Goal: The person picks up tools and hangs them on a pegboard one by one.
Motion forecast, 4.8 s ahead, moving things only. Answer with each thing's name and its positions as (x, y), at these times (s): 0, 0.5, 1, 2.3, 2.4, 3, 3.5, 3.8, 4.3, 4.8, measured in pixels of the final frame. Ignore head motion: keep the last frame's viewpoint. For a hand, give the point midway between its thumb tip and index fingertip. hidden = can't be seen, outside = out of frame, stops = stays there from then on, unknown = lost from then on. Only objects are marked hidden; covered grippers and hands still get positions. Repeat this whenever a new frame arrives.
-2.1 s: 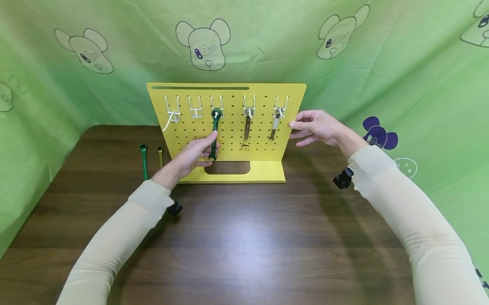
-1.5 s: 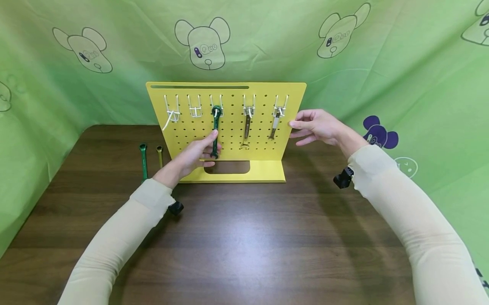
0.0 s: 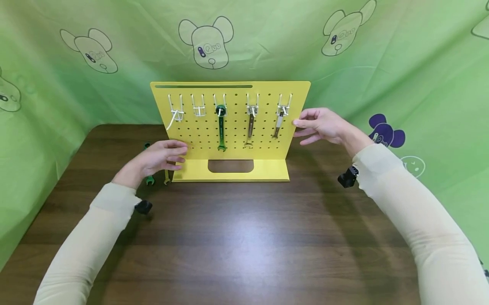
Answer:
left hand: (200, 149) (165, 146) (158, 153) (163, 158) (164, 158) (164, 157) (160, 155) (158, 157) (162, 158) (168, 159)

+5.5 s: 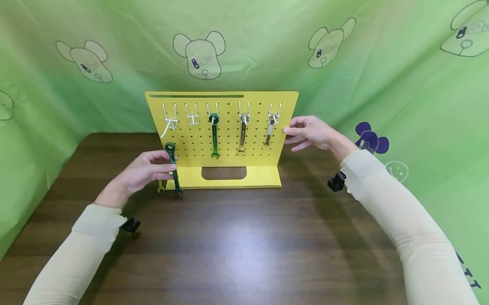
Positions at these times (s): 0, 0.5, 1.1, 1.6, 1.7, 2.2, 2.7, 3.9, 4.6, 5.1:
green combination wrench: (174, 169) (191, 154) (197, 148) (196, 147) (197, 147) (196, 147) (195, 147) (194, 138) stops
left hand: (185, 165) (202, 150) (210, 145) (209, 143) (210, 142) (210, 142) (208, 142) (211, 162) (209, 163) (182, 161)

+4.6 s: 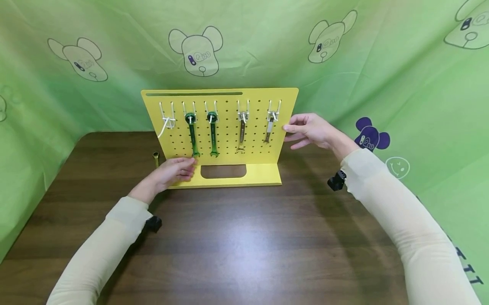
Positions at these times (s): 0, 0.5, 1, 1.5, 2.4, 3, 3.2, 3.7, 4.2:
left hand: (208, 162) (181, 160) (169, 163) (172, 167) (171, 168) (170, 168) stops

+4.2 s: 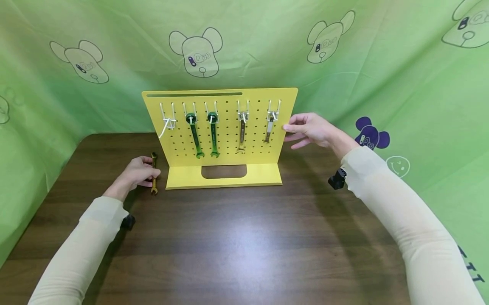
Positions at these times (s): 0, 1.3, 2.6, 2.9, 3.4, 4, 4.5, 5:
gold combination wrench: (154, 174) (150, 161) (165, 163) (165, 162) (166, 160) (171, 156) (171, 147) (172, 141)
left hand: (168, 167) (163, 156) (179, 160) (178, 159) (179, 158) (187, 159) (190, 160) (191, 156)

